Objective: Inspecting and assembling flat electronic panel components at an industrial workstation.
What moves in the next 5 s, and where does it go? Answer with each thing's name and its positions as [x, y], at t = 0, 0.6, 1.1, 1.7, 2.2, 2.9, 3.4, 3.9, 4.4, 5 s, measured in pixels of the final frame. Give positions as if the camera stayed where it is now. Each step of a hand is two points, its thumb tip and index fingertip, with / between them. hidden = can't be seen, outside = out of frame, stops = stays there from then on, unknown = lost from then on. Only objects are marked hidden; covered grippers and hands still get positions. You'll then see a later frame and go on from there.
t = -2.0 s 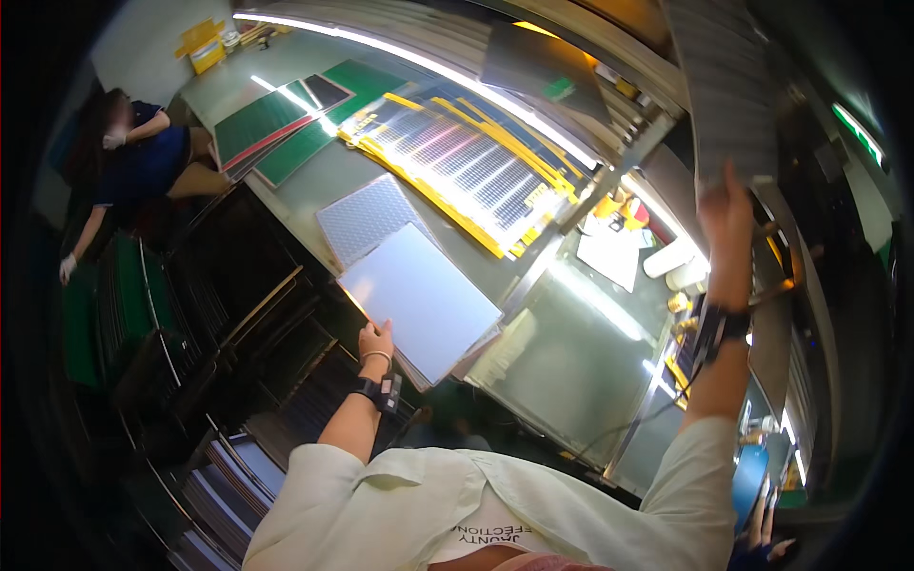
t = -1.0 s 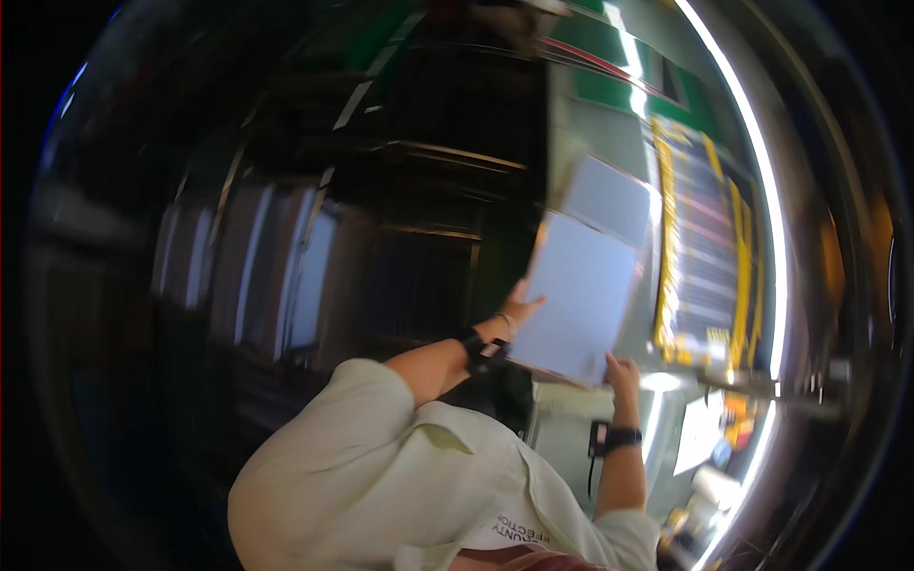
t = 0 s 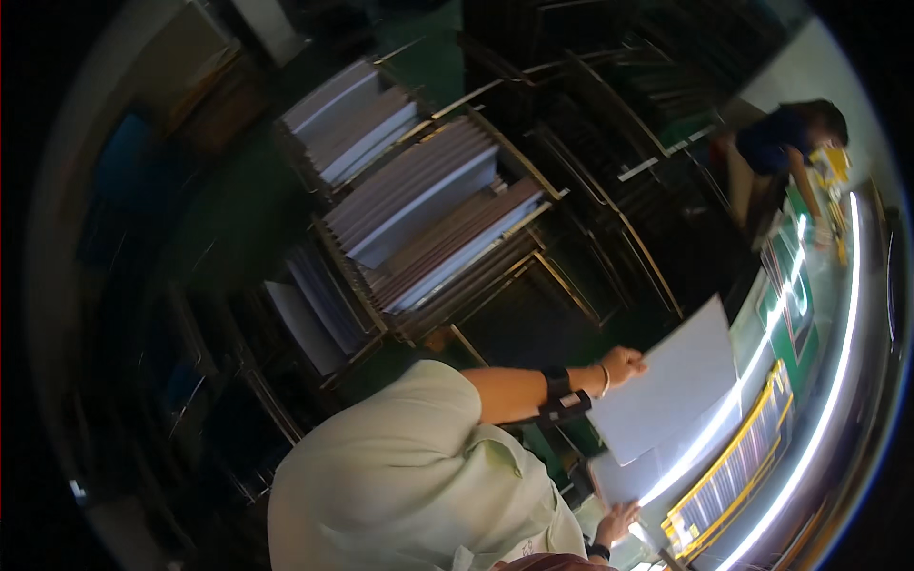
white copper-edged panel: [668, 380] [337, 65] [328, 86] [341, 83] [352, 84] [342, 87] [347, 90] [354, 110] [354, 110] hidden
white copper-edged panel: hidden [420, 193] [420, 193] [420, 193] [420, 193] [420, 193] [420, 193] [420, 193] [447, 204] [416, 144]
left hand: [646, 368]/[634, 375] [304, 83]/[301, 85] [304, 94]/[301, 97] [321, 88]/[314, 93] [328, 88]/[325, 86] [314, 94]/[311, 92] [318, 95]/[315, 92] [350, 130]/[340, 113] [430, 218]/[419, 216] [393, 140]/[373, 137]

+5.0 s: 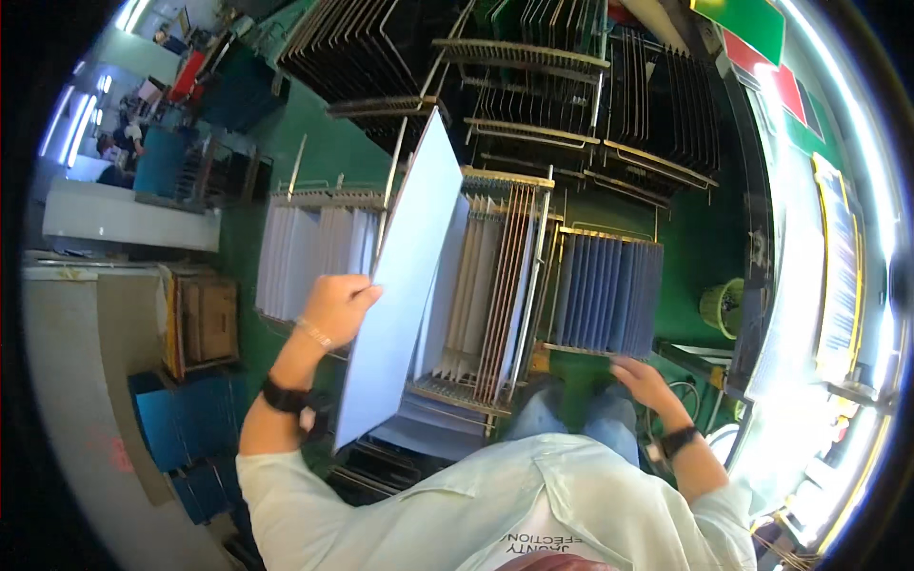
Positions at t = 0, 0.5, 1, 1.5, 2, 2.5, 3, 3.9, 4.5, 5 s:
white copper-edged panel: hidden [788, 316] [788, 316] [772, 300] [754, 299] [753, 288] [763, 297] [792, 308] stops
white copper-edged panel: [403, 278] [559, 280] [739, 462] [730, 481] [734, 473] stops
clear film with fine pattern: hidden [788, 316] [788, 316] [771, 299] [754, 299] [761, 294] [771, 304] [764, 438] [722, 476] [725, 476]
left hand: [378, 290]/[358, 301] [447, 280]/[425, 284] [773, 406]/[776, 384] [746, 331]/[731, 342] [725, 330]/[723, 334] [728, 316]/[730, 324] [743, 297]/[744, 324] [800, 299]/[798, 335] [761, 392]/[754, 385] [773, 402]/[770, 396]
right hand: [617, 371]/[615, 360] [610, 329]/[580, 307] [699, 490]/[682, 496] [701, 510]/[693, 508] [701, 491]/[686, 499] [705, 382]/[724, 364] [741, 373]/[742, 369] [766, 523]/[774, 517] [677, 545]/[676, 542] [679, 547]/[675, 550]

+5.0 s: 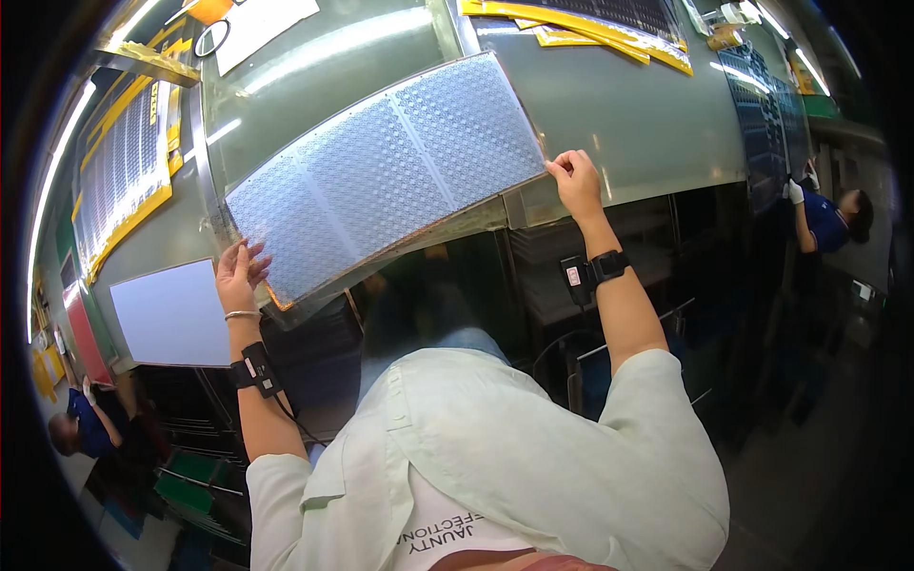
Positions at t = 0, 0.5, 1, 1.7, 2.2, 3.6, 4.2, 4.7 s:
white copper-edged panel: [386, 174] [386, 174] [386, 174] [386, 174] [386, 174] [386, 174] [375, 203] [335, 167]
clear film with fine pattern: [388, 183] [379, 178] [379, 181] [377, 182] [379, 179] [375, 183] [369, 206] [326, 174]
left hand: [241, 247]/[245, 241] [243, 228]/[241, 225] [249, 209]/[229, 193] [241, 211]/[215, 197] [243, 212]/[222, 201] [255, 211]/[226, 200] [287, 296]/[301, 303] [220, 359]/[232, 359]
right hand: [551, 163]/[558, 168] [549, 166]/[560, 169] [557, 166]/[568, 171] [559, 167]/[570, 172] [560, 167]/[571, 172] [499, 85]/[500, 55] [471, 239]/[454, 200] [423, 104]/[432, 88]

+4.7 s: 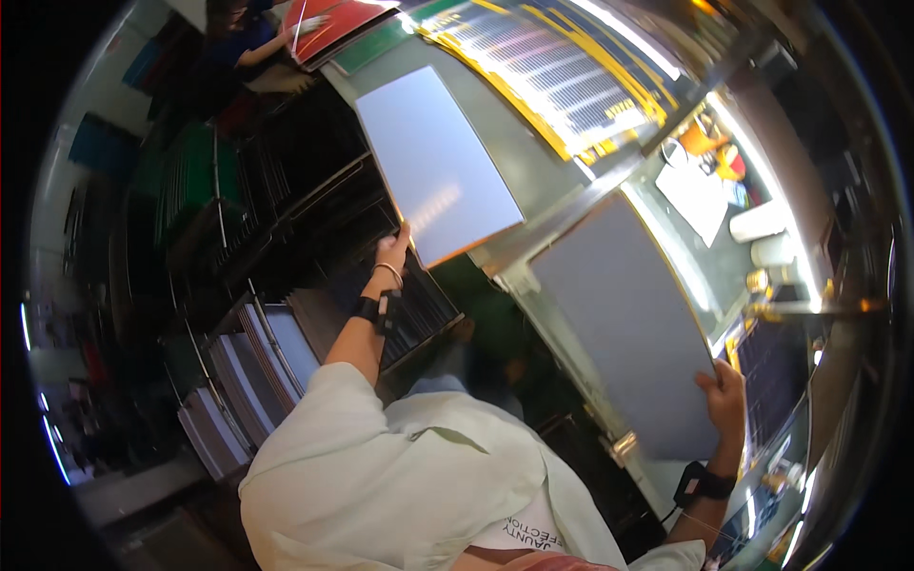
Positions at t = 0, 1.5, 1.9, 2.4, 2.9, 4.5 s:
white copper-edged panel: [436, 164] [546, 320] stops
white copper-edged panel: hidden [428, 195] [399, 198] [204, 412] [229, 415] hidden
clear film with dark pattern: hidden [405, 143] [368, 159] [314, 111] [356, 231] hidden
left hand: [407, 226]/[404, 235] [415, 197]/[441, 196] [411, 213]/[410, 204] [227, 443]/[228, 444] [255, 449]/[248, 446] [276, 332]/[314, 323]
right hand: [694, 376]/[702, 375] [470, 222]/[470, 224] [450, 269]/[458, 264] [474, 86]/[464, 70] [435, 187]/[439, 175] [625, 334]/[596, 291]

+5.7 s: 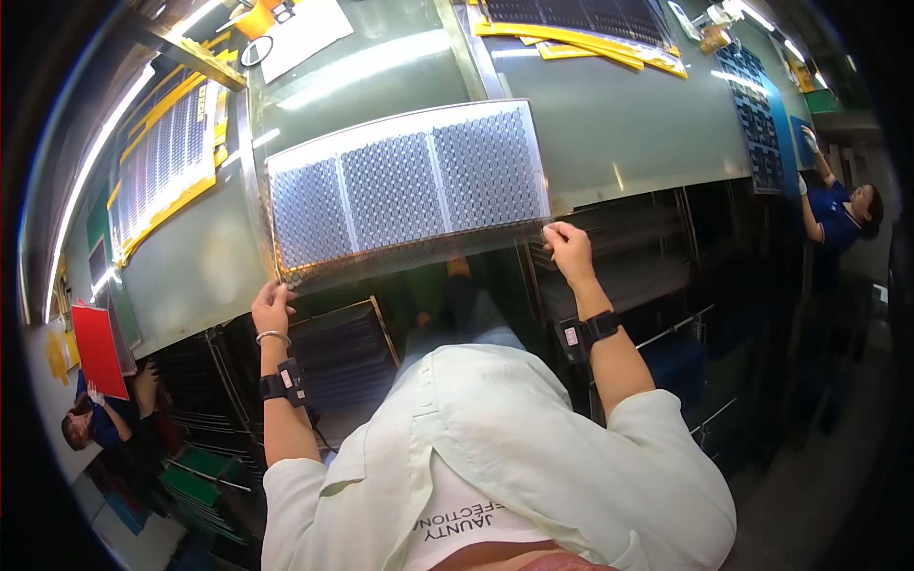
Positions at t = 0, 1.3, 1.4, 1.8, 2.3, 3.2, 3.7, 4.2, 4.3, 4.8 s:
white copper-edged panel: [404, 186] [404, 186] [404, 186] [400, 184] [408, 185] [399, 208] [307, 134] hidden hidden hidden
clear film with dark pattern: [404, 193] [394, 188] [393, 188] [391, 184] [401, 179] [393, 207] [286, 143] hidden hidden hidden
left hand: [283, 284]/[283, 279] [290, 263]/[283, 271] [290, 265]/[283, 272] [290, 270]/[277, 249] [299, 209]/[284, 191] [342, 213]/[324, 203] [196, 281]/[205, 244] [257, 283]/[229, 284] [261, 290]/[227, 292] [272, 297]/[236, 298]
right hand: [546, 230]/[545, 233] [556, 214]/[564, 221] [556, 214]/[563, 220] [541, 185]/[546, 159] [523, 127]/[528, 103] [533, 235]/[525, 232] [584, 199]/[570, 172] unknown

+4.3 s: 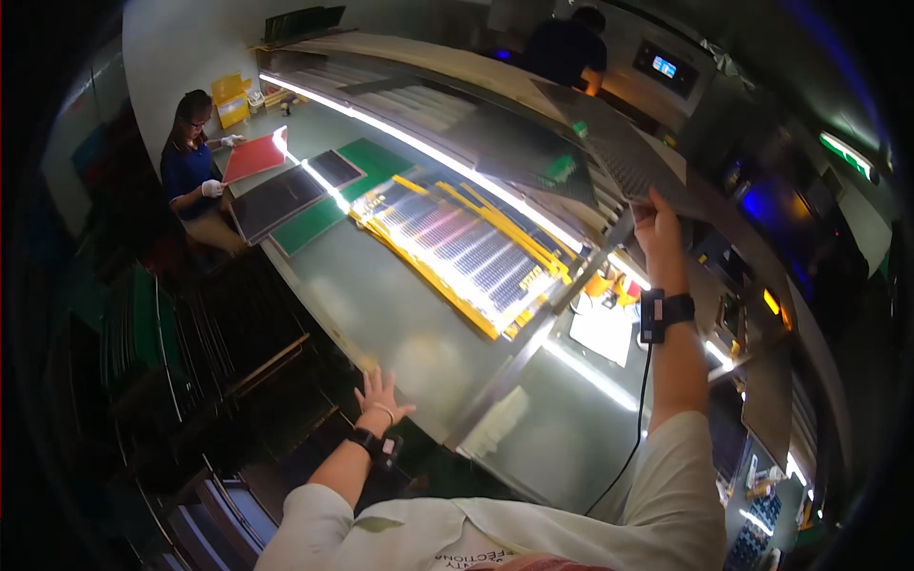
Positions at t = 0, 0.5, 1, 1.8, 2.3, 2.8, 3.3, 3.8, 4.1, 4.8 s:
white copper-edged panel: [621, 150] [602, 141] [602, 141] hidden hidden hidden hidden hidden hidden hidden
clear film with dark pattern: [621, 150] [602, 141] [602, 141] hidden hidden hidden hidden hidden hidden hidden
wide panel with dash-patterned film: hidden [530, 184] [553, 237] [265, 400] [362, 377] hidden hidden hidden hidden hidden
wide panel with striped film: [528, 154] [509, 151] [476, 178] [417, 247] [400, 338] [396, 354] hidden hidden hidden [362, 510]
left hand: [413, 410]/[388, 373] [410, 420]/[384, 382] [348, 344]/[372, 337] [231, 474]/[233, 460] [365, 395]/[386, 388] [398, 555]/[401, 557] outside outside unknown
right hand: [647, 193]/[644, 189] [479, 186]/[491, 151] [490, 244]/[476, 222] [511, 276]/[501, 265] [453, 428]/[433, 410] [425, 448]/[416, 430] [414, 559]/[421, 552] outside outside outside

